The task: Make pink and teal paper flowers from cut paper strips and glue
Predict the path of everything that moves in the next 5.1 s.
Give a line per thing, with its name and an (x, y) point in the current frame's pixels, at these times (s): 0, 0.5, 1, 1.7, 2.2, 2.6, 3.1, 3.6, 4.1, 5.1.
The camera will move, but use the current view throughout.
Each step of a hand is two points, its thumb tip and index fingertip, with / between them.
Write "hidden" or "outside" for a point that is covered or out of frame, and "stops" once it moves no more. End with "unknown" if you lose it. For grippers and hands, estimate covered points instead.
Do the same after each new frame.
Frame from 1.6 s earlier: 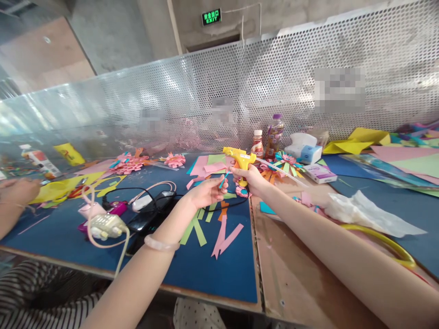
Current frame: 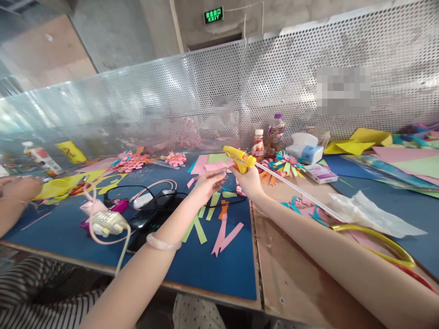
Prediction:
yellow hot glue gun: (241, 159) (238, 161) (234, 164) (236, 160) (238, 164) (237, 164) (238, 159) (238, 160) (232, 162) (229, 168)
left hand: (226, 175)/(225, 172) (225, 173)/(225, 170) (224, 172)/(225, 170) (222, 171)/(224, 167) (223, 173)/(225, 169) (224, 174)/(226, 170) (223, 172)/(223, 171) (223, 172)/(223, 169) (203, 163)/(202, 163) (201, 162)/(200, 163)
right hand: (233, 167)/(233, 165) (231, 168)/(231, 167) (229, 171)/(231, 170) (225, 169)/(228, 166) (228, 173)/(229, 169) (229, 174)/(229, 168) (225, 172)/(229, 166) (224, 172)/(227, 167) (225, 171)/(226, 174) (226, 178)/(224, 178)

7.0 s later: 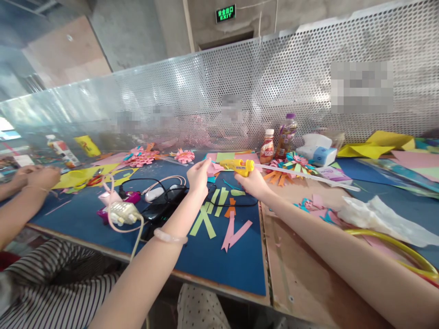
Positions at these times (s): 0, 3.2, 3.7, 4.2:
yellow hot glue gun: (239, 166) hidden (153, 175) (153, 175)
left hand: (211, 159)/(210, 160) (218, 162)/(217, 163) (229, 165)/(227, 166) (289, 235)/(284, 235)

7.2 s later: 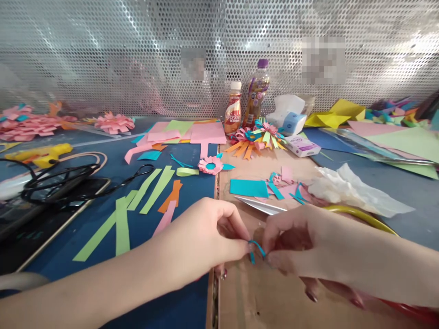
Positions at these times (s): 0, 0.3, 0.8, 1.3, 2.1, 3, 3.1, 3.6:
narrow teal paper strip: (255, 248) (252, 247) (250, 247) (247, 246) (249, 246) (248, 248) (247, 249) (249, 255)
left hand: (254, 249)/(248, 244) (246, 249)/(245, 245) (240, 250)/(243, 245) (244, 247)/(243, 245) (244, 244)/(243, 246) (244, 248)/(244, 245) (244, 248)/(243, 245) (251, 242)/(248, 244)
right hand: (270, 259)/(266, 259) (255, 246)/(261, 260) (250, 248)/(254, 263) (244, 248)/(250, 263) (245, 247)/(255, 267) (243, 246)/(249, 261) (244, 248)/(250, 262) (247, 249)/(249, 256)

